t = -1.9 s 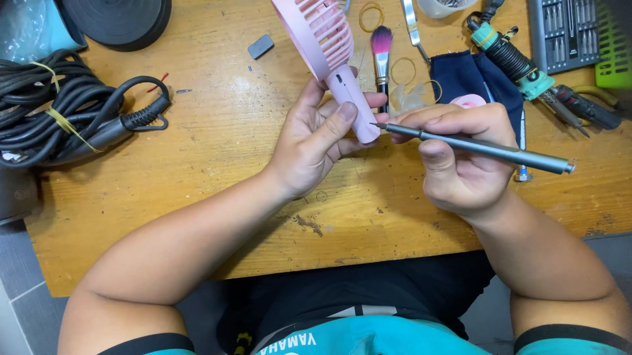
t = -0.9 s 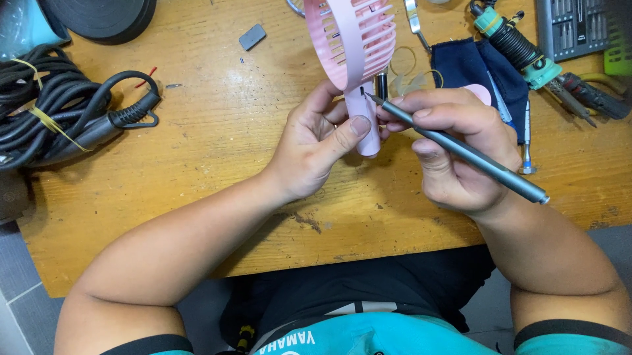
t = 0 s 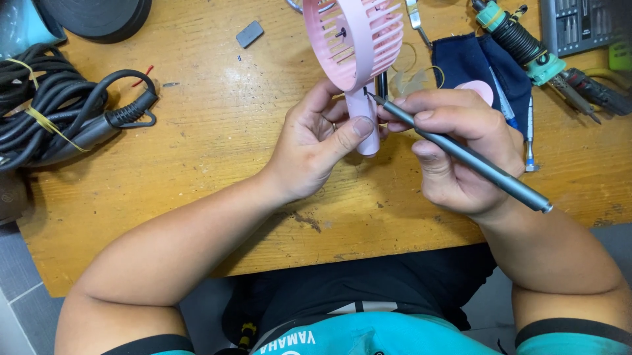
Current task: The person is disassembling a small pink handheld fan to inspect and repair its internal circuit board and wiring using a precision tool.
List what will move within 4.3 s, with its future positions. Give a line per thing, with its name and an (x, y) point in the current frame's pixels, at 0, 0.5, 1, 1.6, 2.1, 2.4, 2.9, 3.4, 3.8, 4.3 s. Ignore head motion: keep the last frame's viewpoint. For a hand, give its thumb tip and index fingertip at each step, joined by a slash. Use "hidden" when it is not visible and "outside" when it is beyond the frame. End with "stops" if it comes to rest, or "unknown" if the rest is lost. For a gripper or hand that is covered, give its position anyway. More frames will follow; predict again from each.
pink handheld fan: (359, 85) (359, 86) (361, 87) (347, 70) (316, 48) (315, 48) (348, 78) (355, 81) (358, 85) (361, 84)
gray pen-style precision screwdriver: (460, 152) (450, 157) (465, 150) (466, 144) (461, 181) (451, 187) (465, 163) (464, 160) (466, 158) (473, 151)
left hand: (365, 126)/(365, 83) (370, 127)/(361, 86) (373, 129)/(368, 90) (355, 114)/(357, 74) (317, 77)/(344, 58) (333, 88)/(338, 61) (364, 125)/(374, 101) (370, 127)/(366, 82) (372, 130)/(368, 83) (373, 126)/(374, 90)
right hand: (423, 143)/(425, 116) (408, 145)/(419, 122) (415, 136)/(423, 117) (421, 137)/(427, 113) (414, 176)/(411, 151) (415, 176)/(416, 158) (422, 160)/(419, 131) (422, 151)/(422, 126) (422, 146)/(427, 122) (414, 135)/(427, 116)

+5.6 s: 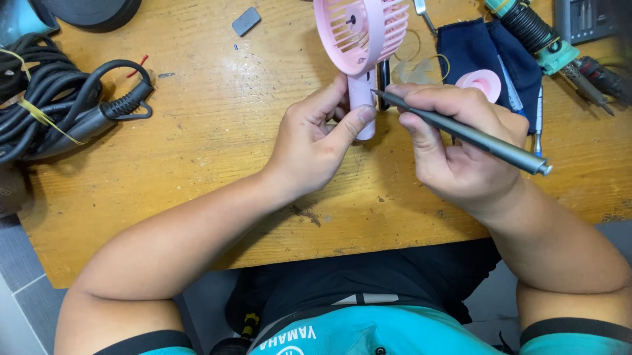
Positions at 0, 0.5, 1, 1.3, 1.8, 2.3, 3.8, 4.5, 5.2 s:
pink handheld fan: (360, 69) (362, 69) (341, 71) (357, 80) (358, 88) (386, 110) (371, 162) (374, 157) (342, 138)
gray pen-style precision screwdriver: (461, 130) (461, 130) (416, 107) (401, 121) (400, 133) (428, 122) (545, 226) (539, 207) (543, 174)
left hand: (370, 113)/(374, 83) (371, 113)/(376, 95) (360, 119)/(372, 95) (367, 129)/(378, 130) (367, 132)/(377, 120) (365, 133)/(391, 105) (370, 183)/(388, 147) (381, 170)/(391, 143) (378, 155)/(390, 127)
right hand: (401, 116)/(410, 97) (396, 116)/(408, 95) (361, 150)/(389, 88) (364, 130)/(381, 96) (377, 129)/(378, 117) (413, 111)/(393, 82) (481, 221)/(463, 191) (473, 207)/(464, 168) (450, 170)/(435, 151)

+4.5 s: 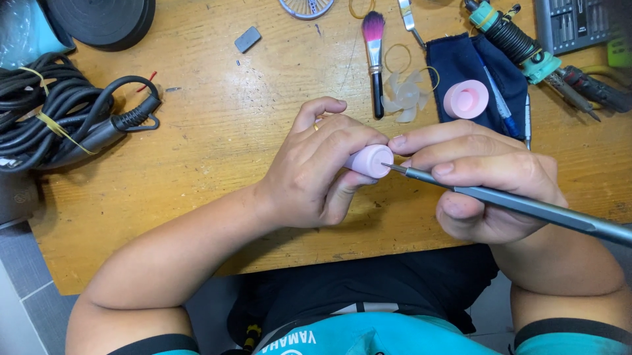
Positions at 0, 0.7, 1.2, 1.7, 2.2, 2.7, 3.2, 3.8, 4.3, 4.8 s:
pink handheld fan: (364, 160) (335, 142) (333, 145) (332, 140) (340, 125) (337, 133) (340, 134) (340, 130) (340, 133) (343, 138)
gray pen-style precision screwdriver: (513, 202) (518, 172) (521, 159) (521, 154) (463, 158) (430, 163) (431, 169) (411, 183) (414, 182) (437, 167)
left hand: (370, 171)/(380, 147) (368, 158)/(379, 132) (368, 164)/(381, 136) (375, 158)/(380, 130) (323, 83)/(331, 48) (328, 93)/(334, 57) (334, 98)/(336, 57) (338, 102)/(326, 54) (334, 115)/(326, 58) (340, 123)/(335, 66)
right hand: (454, 203)/(446, 168) (434, 170)/(420, 153) (433, 163)/(417, 150) (435, 154)/(418, 140) (395, 150)/(397, 132) (368, 157)/(369, 141) (364, 167)/(368, 145) (360, 160)/(363, 150) (364, 162)/(363, 152) (368, 163)/(374, 140)

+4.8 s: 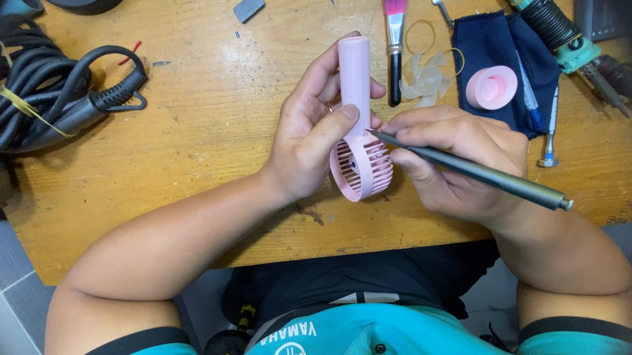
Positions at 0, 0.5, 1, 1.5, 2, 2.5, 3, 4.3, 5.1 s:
pink handheld fan: (357, 128) (360, 126) (364, 129) (362, 128) (365, 130) (368, 137) (370, 141) (374, 147) (373, 147)
gray pen-style precision screwdriver: (469, 168) (457, 171) (466, 168) (463, 161) (474, 153) (489, 137) (497, 131) (518, 121) (514, 125)
left hand: (356, 111)/(351, 44) (361, 111)/(345, 42) (401, 154)/(352, 40) (391, 146)/(351, 39) (392, 150)/(355, 41) (394, 155)/(360, 46) (394, 161)/(364, 50) (396, 174)/(374, 58) (394, 172)/(374, 58)
right hand: (389, 159)/(397, 134) (388, 151)/(397, 129) (397, 148)/(402, 132) (392, 140)/(401, 125) (401, 133)/(408, 120) (410, 125)/(422, 104) (416, 120)/(429, 100) (423, 99)/(445, 88) (423, 102)/(450, 91)

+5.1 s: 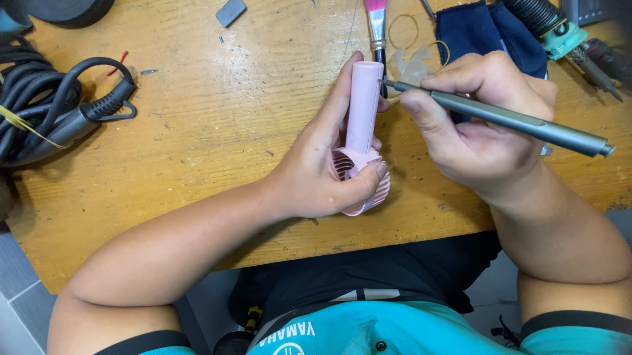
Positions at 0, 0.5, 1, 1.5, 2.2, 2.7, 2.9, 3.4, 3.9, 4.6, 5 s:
pink handheld fan: (359, 144) (359, 143) (357, 141) (355, 138) (347, 131) (348, 132) (348, 132) (356, 124) (353, 119) stops
gray pen-style precision screwdriver: (496, 115) (490, 117) (482, 128) (477, 128) (455, 147) (452, 153) (453, 150) (461, 148) (454, 153) (445, 148) (458, 146)
left hand: (381, 168)/(354, 55) (382, 167)/(355, 55) (381, 161)/(353, 51) (379, 158)/(349, 50) (348, 124)/(340, 44) (358, 119)/(335, 46) (356, 118)/(337, 45) (395, 176)/(343, 33) (385, 161)/(339, 29) (380, 160)/(326, 27) (380, 158)/(326, 30)
right hand: (405, 97)/(432, 84) (407, 100)/(429, 85) (397, 117)/(410, 100) (385, 127)/(404, 113) (368, 150)/(382, 129) (372, 144)/(384, 133) (373, 143)/(385, 129) (378, 147)/(385, 130) (374, 145)/(385, 131) (373, 140)/(381, 127) (374, 141)/(381, 120)

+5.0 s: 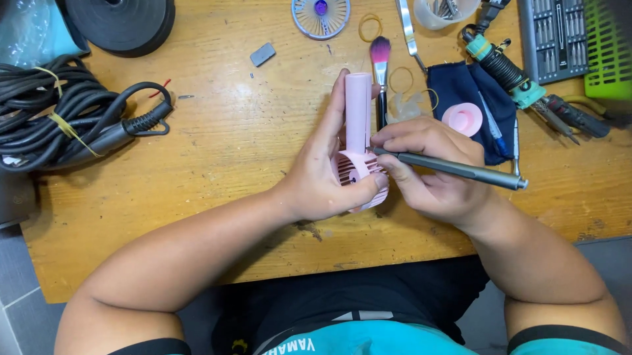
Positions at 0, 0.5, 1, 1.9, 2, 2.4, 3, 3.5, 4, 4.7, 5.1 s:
pink handheld fan: (358, 146) (363, 152) (366, 153) (364, 155) (366, 154) (367, 157) (369, 161) (372, 162) (372, 169) stops
gray pen-style precision screwdriver: (447, 167) (463, 157) (446, 180) (456, 166) (450, 171) (477, 140) (473, 161) (469, 173) (489, 157) (493, 155) (497, 142)
left hand: (382, 178)/(343, 73) (385, 187)/(353, 79) (389, 188)/(356, 82) (390, 189)/(352, 80) (392, 190)/(352, 79) (388, 193)/(357, 84) (391, 197)/(362, 87) (393, 199)/(363, 90) (390, 208)/(366, 95) stops
right hand: (379, 161)/(385, 145) (393, 149)/(401, 133) (384, 153)/(390, 141) (391, 142)/(398, 134) (387, 144)/(394, 135) (402, 137)/(410, 130) (404, 141)/(414, 130) (400, 140)/(409, 133) (408, 139)/(420, 132) (412, 136)/(424, 129) (421, 134)/(431, 122)

